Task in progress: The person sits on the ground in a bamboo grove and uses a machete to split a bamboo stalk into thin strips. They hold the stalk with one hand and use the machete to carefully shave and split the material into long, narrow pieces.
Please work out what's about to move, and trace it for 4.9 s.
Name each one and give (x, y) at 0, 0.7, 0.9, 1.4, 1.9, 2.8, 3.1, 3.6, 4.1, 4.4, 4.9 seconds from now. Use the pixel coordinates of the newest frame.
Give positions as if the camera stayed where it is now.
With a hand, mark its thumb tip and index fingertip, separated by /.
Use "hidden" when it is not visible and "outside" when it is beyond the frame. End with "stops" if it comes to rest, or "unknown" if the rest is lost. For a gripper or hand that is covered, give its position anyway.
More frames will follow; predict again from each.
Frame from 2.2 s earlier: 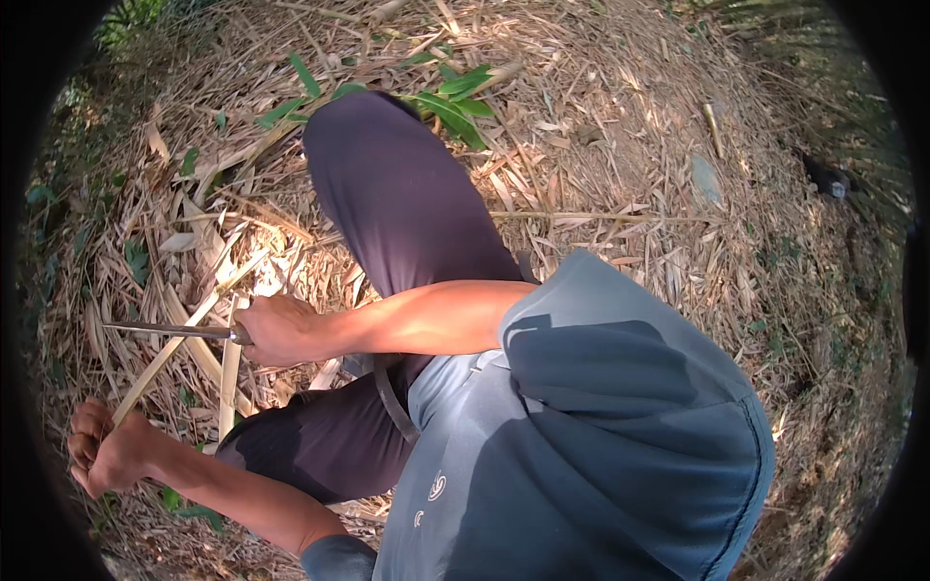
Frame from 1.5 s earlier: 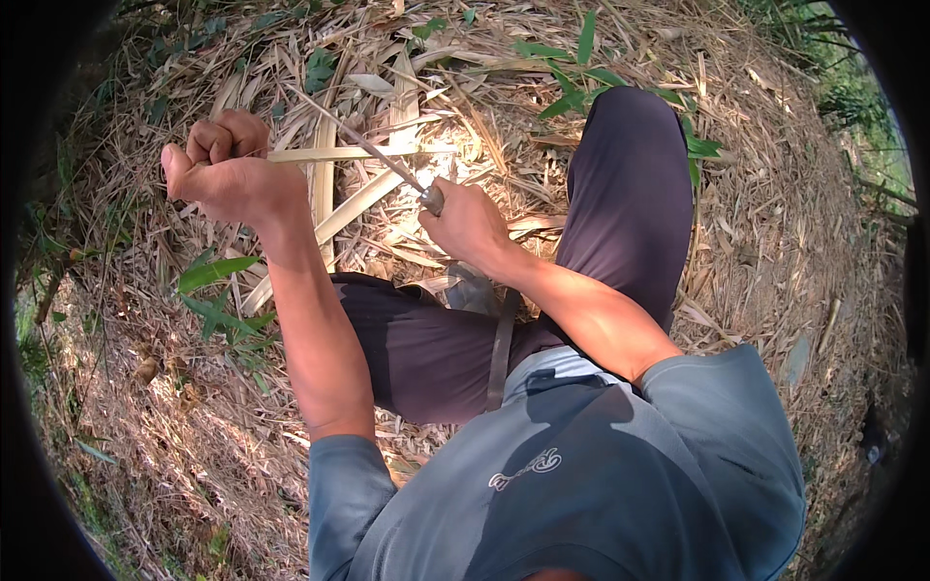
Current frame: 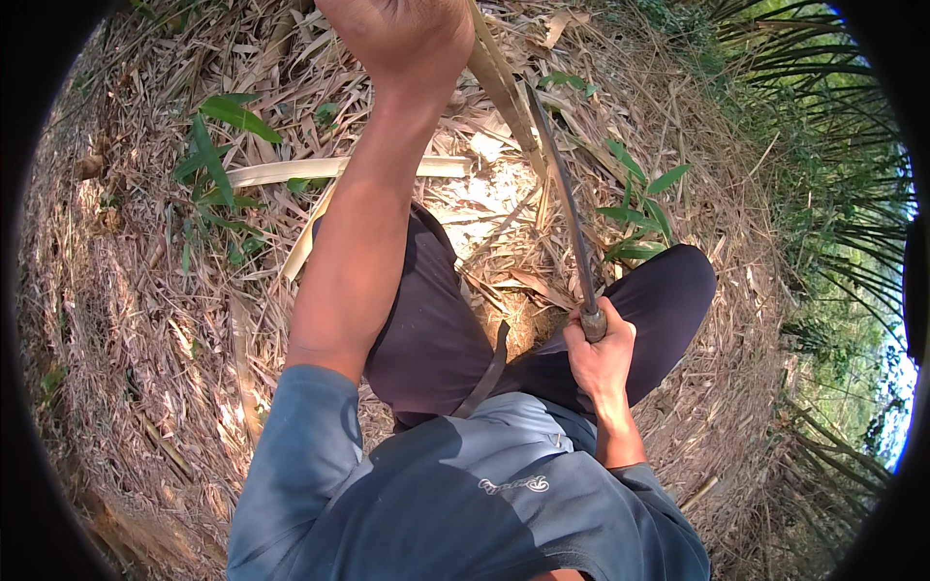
machete with wooden handle: (567, 211) (561, 194) (555, 190) (544, 155) (513, 147) (517, 229) (517, 216) (547, 195) (657, 133) (625, 154) (603, 131)
pale flat bamboo strip: (491, 70) (483, 96) (499, 106) (514, 123) (523, 85) (459, 94) (438, 111) (397, 140) (406, 13) (430, 119) (452, 171)
left hand: outside outside outside outside outside outside (390, 14)/(345, 30) (268, 116)/(228, 127) (281, 124)/(272, 171) (330, 201)/(330, 229) (373, 264)/(378, 282)
right hand: (575, 323)/(579, 313) (581, 308)/(584, 305) (570, 287)/(571, 286) (542, 238)/(548, 240) (523, 218)/(530, 226) (512, 256)/(520, 261) (508, 247)/(509, 254) (567, 225)/(564, 224) (628, 147)/(624, 157) (603, 168)/(601, 175) (589, 174)/(591, 183)

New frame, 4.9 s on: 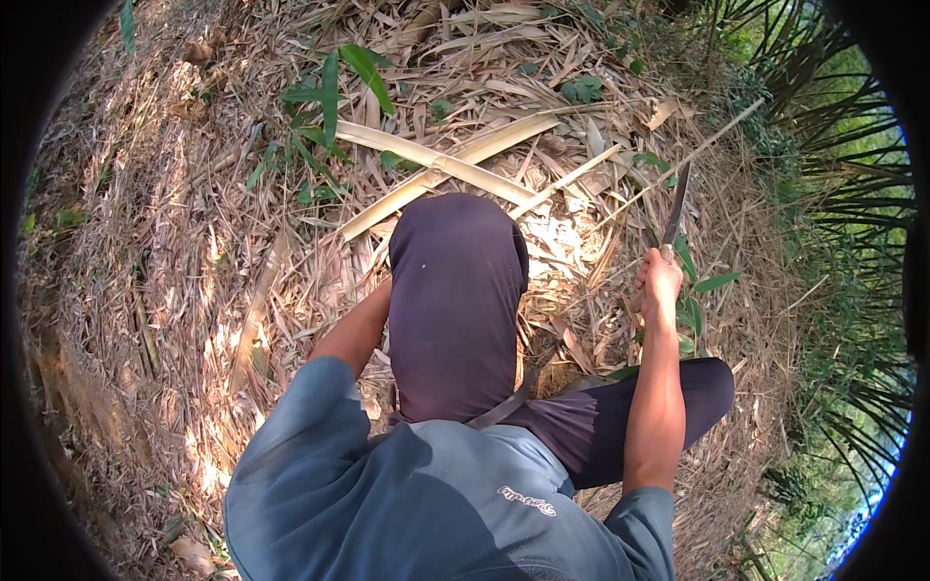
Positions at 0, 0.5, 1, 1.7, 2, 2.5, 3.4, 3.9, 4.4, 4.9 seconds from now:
machete with wooden handle: (676, 215) (646, 181) (529, 171) (339, 212) (309, 225) (286, 238) (181, 208) (302, 216) (295, 225) (290, 229)
pale flat bamboo strip: (530, 205) (486, 170) (274, 264) (287, 259) (290, 260) (288, 266) (290, 260) (293, 253) (284, 255) (286, 247)
left hand: (428, 258)/(424, 277) (423, 254)/(422, 266) (312, 318)/(320, 323) (304, 318)/(309, 321) (310, 322)/(314, 328) (308, 317)/(316, 324) (309, 316)/(318, 324) (310, 313)/(318, 320) (295, 313)/(305, 318) (292, 304)/(304, 315)
right hand: (651, 249)/(650, 258) (629, 243)/(628, 242) (549, 225)/(554, 224) (381, 229)/(386, 216) (343, 234)/(349, 217) (320, 242)/(327, 227) (206, 237)/(211, 227) (334, 228)/(343, 216) (327, 236)/(338, 227) (322, 236)/(332, 224)

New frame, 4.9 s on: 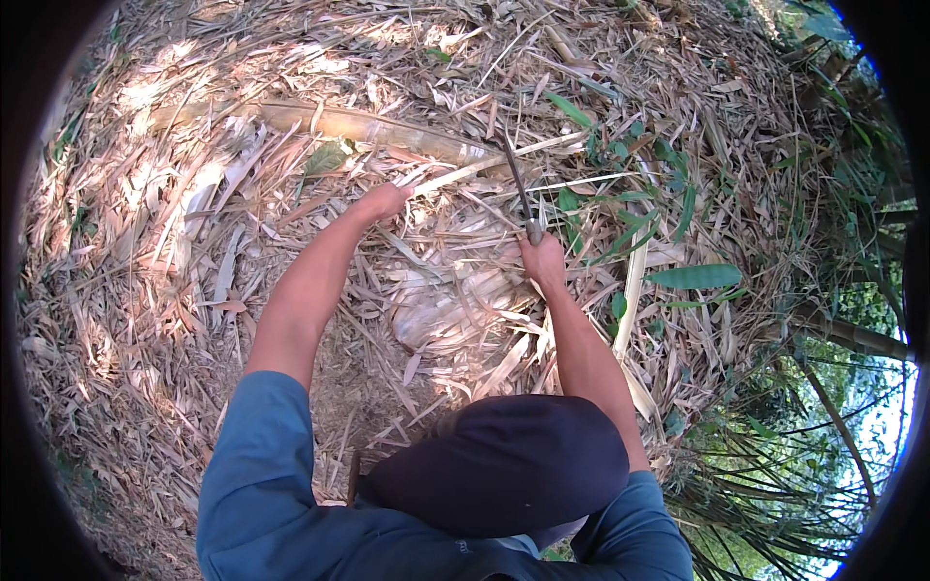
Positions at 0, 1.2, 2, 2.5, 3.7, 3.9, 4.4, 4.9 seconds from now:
machete with wooden handle: (519, 183) (696, 81) (533, 171) (515, 179) (516, 103) (511, 43) (541, 181) (523, 187)
left hand: (410, 190)/(393, 202) (419, 183)/(400, 195) (406, 190)/(395, 196) (414, 205)/(403, 209) (416, 203)/(405, 211) (422, 205)/(410, 215) (415, 201)/(403, 202) (412, 205)/(402, 207)
right hand: (521, 237)/(532, 239) (564, 151)/(564, 151) (535, 242)/(545, 238) (529, 232)/(543, 227) (523, 169)/(534, 167) (524, 151)/(538, 140) (529, 228)/(531, 239) (526, 240)/(536, 238)

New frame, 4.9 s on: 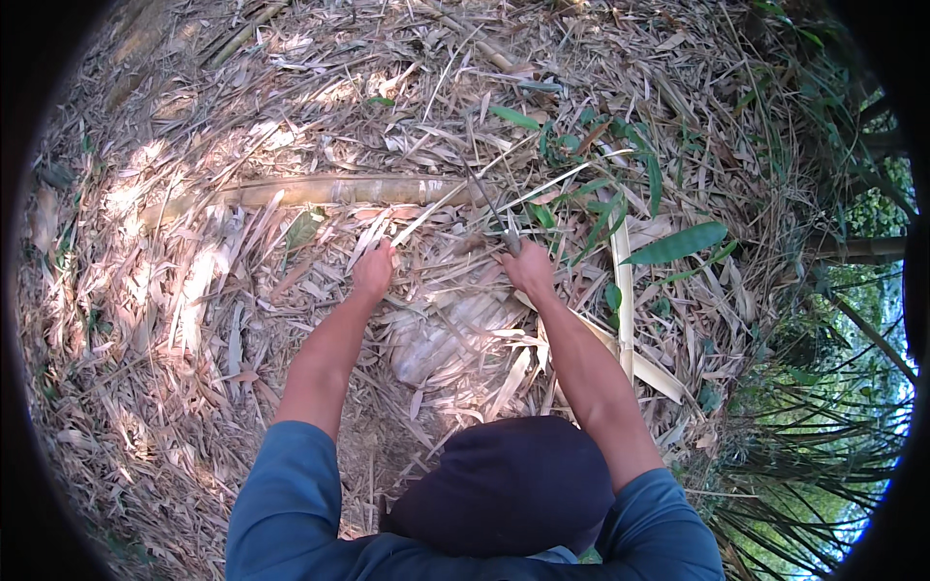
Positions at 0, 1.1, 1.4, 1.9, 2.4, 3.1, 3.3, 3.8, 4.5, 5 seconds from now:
machete with wooden handle: (491, 205) (497, 185) (498, 155) (612, 302) (845, 421) (742, 490) (739, 495) (712, 511) (740, 538) outside
pale flat bamboo strip: (456, 190) (466, 200) (457, 200) (508, 167) (773, 375) (710, 498) (707, 503) (681, 522) (694, 540) (746, 505)
left hand: (393, 248)/(385, 252) (408, 246)/(402, 250) (405, 249)/(400, 251) (393, 253)/(384, 260) (712, 293)/(698, 281) (717, 416)/(711, 395) (718, 431)/(712, 408) (691, 473)/(688, 451) (727, 466)/(713, 440) (740, 474)/(718, 467)
right hand: (506, 256)/(517, 251) (506, 228)/(516, 232) (502, 220)/(512, 217) (584, 370)/(588, 369) (804, 438)/(808, 446) (701, 533)/(704, 540) (694, 535)/(697, 541) (674, 535)/(675, 542) (686, 568)/(684, 571) outside

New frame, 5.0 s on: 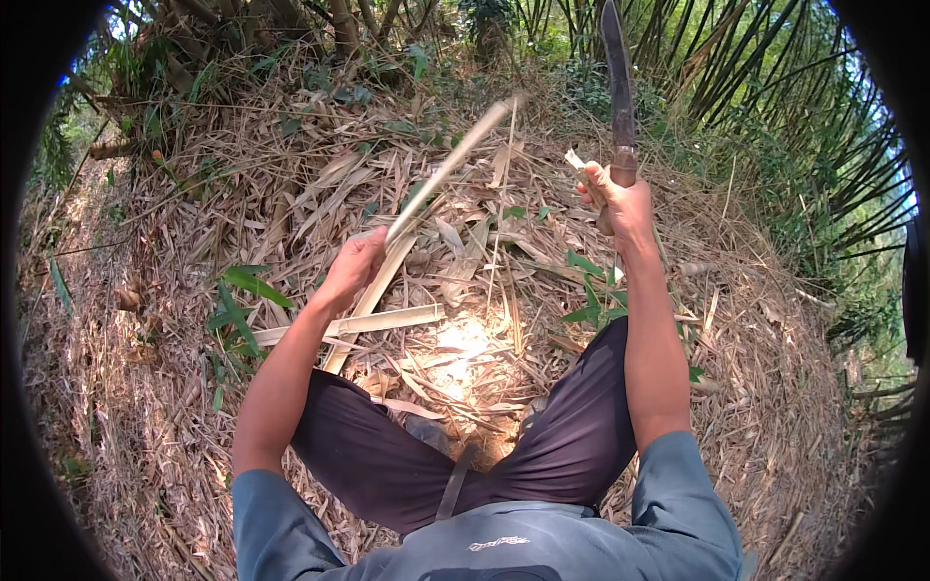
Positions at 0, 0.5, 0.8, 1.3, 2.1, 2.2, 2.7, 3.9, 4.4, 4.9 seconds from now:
machete with wooden handle: (620, 102) (638, 104) (463, 154) (381, 257) (437, 180) (498, 157) (441, 246) (433, 354) (437, 336) (422, 284)
pale flat bamboo strip: (440, 174) (373, 197) (401, 206) (398, 191) (405, 203) (427, 231) (450, 354) (423, 364) (417, 359) (375, 343)
left hand: (376, 225)/(367, 263) (365, 235)/(377, 255) (384, 255)/(401, 264) (386, 263)/(399, 267) (390, 263)/(403, 282) (400, 283)/(411, 298) (435, 359)/(446, 369) (403, 366)/(417, 376) (407, 349)/(415, 358) (398, 302)/(413, 341)
right hand: (588, 164)/(586, 175) (602, 158)/(610, 172) (513, 229)/(523, 225) (466, 262)/(469, 243) (489, 226)/(503, 231) (510, 220)/(522, 229) (473, 292)/(491, 299) (443, 392)/(458, 398) (439, 374)/(444, 384) (437, 346)/(449, 356)

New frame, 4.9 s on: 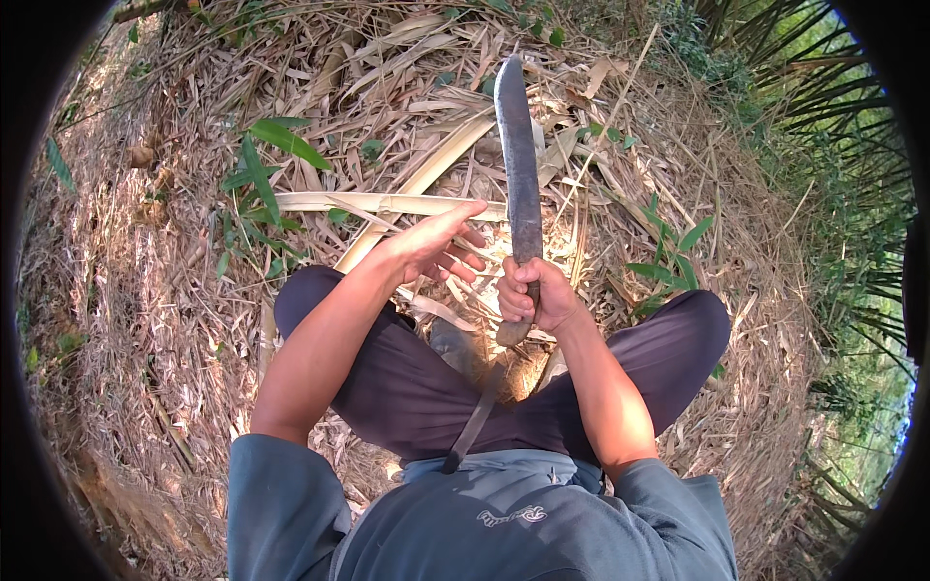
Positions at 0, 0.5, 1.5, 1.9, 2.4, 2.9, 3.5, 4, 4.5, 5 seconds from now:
machete with wooden handle: (520, 189) (515, 200) (500, 227) (488, 240) (464, 227) (507, 257) (511, 146) (662, 157) (666, 156) (477, 171)
pale flat bamboo strip: (436, 241) (414, 236) (482, 221) (465, 237) (428, 241) (471, 236) (501, 209) (602, 184) (596, 185) (528, 119)
left hand: (482, 201)/(479, 247) (484, 216)/(474, 222) (479, 215)/(483, 210) (457, 243)/(457, 236) (453, 245)/(447, 240) (460, 233)/(452, 228) (475, 165)/(470, 154) (525, 269)/(506, 228) (529, 249)/(527, 266) (511, 223)/(486, 227)
right hand: (518, 270)/(527, 285) (524, 281)/(534, 300) (503, 290)/(501, 283) (494, 293)/(493, 303) (485, 296)/(489, 306) (499, 293)/(505, 306) (503, 229)/(509, 232) (622, 165)/(618, 177) (634, 162)/(627, 180) (559, 199)/(571, 194)

